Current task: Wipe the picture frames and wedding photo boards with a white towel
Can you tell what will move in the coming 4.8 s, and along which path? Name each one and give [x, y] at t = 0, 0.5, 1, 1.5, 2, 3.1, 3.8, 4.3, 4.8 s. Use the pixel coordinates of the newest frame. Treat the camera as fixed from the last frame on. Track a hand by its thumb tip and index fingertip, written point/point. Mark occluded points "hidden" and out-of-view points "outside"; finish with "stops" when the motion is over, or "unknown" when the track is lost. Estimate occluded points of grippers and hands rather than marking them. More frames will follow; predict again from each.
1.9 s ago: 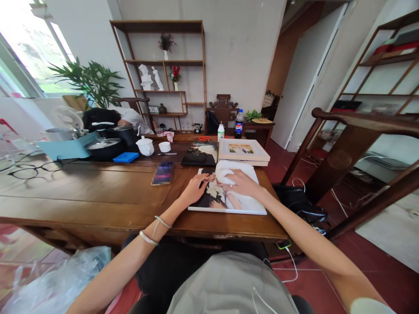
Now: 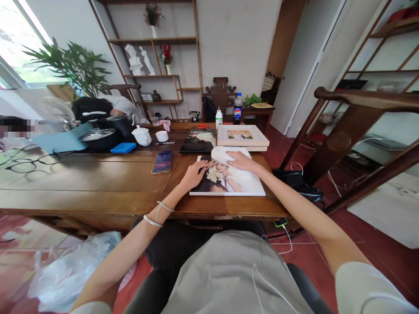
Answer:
white towel: [228, 157] [227, 186] [226, 155] [226, 179] [233, 169] [244, 191] [239, 175] [234, 160] [219, 183]
right hand: [229, 161]/[222, 158] [232, 204]/[216, 202] [226, 165]/[216, 163] [235, 196]/[220, 191] [232, 184]/[221, 180] [248, 214]/[234, 210] [239, 193]/[228, 189] [227, 172]/[222, 170] [209, 202]/[202, 196]

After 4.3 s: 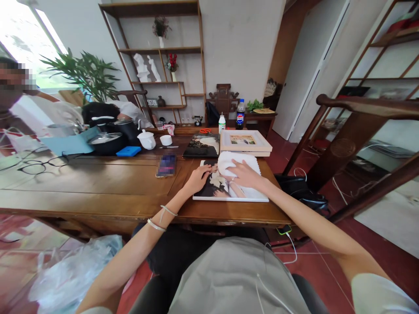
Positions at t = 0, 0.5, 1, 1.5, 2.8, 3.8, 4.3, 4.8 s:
white towel: [237, 166] [222, 189] [219, 159] [234, 160] [228, 181] [239, 171] [243, 168] [252, 184]
right hand: [230, 177]/[225, 175] [212, 208]/[205, 201] [214, 164]/[209, 163] [232, 165]/[228, 164] [222, 201]/[212, 195] [236, 186]/[225, 183] [245, 181]/[235, 177] [256, 205]/[239, 200]

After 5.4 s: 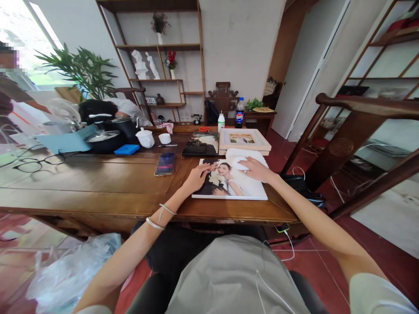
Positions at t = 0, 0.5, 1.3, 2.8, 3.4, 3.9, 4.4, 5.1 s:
white towel: [245, 160] [244, 192] [239, 180] [235, 166] [223, 187] [222, 160] [229, 159] [231, 169]
right hand: [244, 171]/[236, 168] [251, 215]/[233, 210] [242, 199]/[230, 196] [220, 177]/[218, 172] [217, 208]/[208, 201] [216, 165]/[211, 166] [226, 165]/[220, 164] [230, 183]/[219, 178]

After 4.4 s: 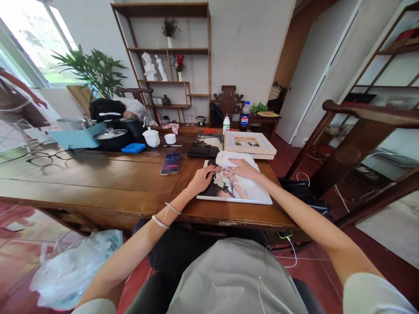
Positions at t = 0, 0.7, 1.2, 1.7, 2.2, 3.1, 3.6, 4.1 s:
white towel: [234, 161] [236, 172] [235, 176] [243, 169] [251, 194] [249, 184] [243, 165] [247, 192]
right hand: [232, 167]/[225, 166] [235, 186]/[224, 180] [231, 193]/[221, 188] [242, 181]/[234, 178] [259, 216]/[244, 217] [254, 197]/[242, 189] [243, 174]/[237, 170] [254, 213]/[235, 209]

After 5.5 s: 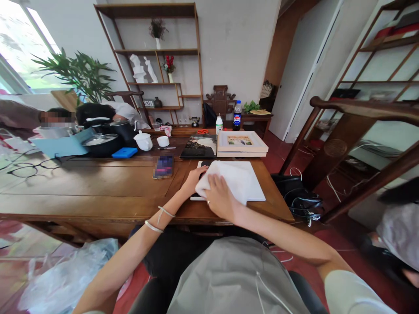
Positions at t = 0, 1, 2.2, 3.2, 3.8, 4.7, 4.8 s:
white towel: [224, 181] [225, 182] [246, 166] [238, 164] [237, 162] stops
right hand: [208, 198]/[205, 189] [232, 197]/[219, 196] [240, 168]/[238, 167] [236, 175]/[230, 172] [238, 172]/[231, 168] [231, 167]/[228, 165] [232, 168]/[228, 166]

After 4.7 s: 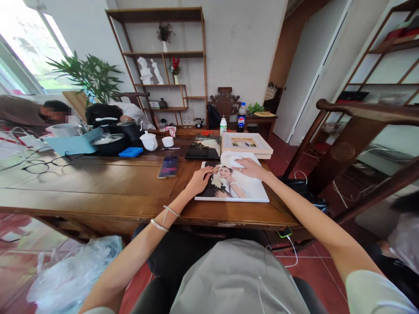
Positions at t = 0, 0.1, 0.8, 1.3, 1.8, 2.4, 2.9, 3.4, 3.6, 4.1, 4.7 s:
white towel: [238, 160] [239, 162] [239, 169] [248, 183] [240, 165] [230, 188] [217, 160] [232, 165] [227, 168] [233, 198] [232, 172]
left hand: [210, 173]/[215, 172] [209, 173]/[215, 172] [209, 174]/[215, 172] [209, 174]/[215, 172] [210, 173]/[215, 173] [209, 174]/[215, 172] [209, 174]/[215, 174] [209, 173]/[215, 171] [206, 167]/[211, 162] [212, 171]/[216, 168] [211, 173]/[217, 170]
right hand: [235, 169]/[233, 167] [237, 170]/[233, 168] [238, 179]/[232, 175] [249, 200]/[237, 197] [239, 176]/[232, 172] [231, 207]/[219, 199] [209, 165]/[207, 165] [226, 173]/[220, 171] [220, 181]/[215, 177] [229, 217]/[220, 216] [230, 188]/[220, 183]

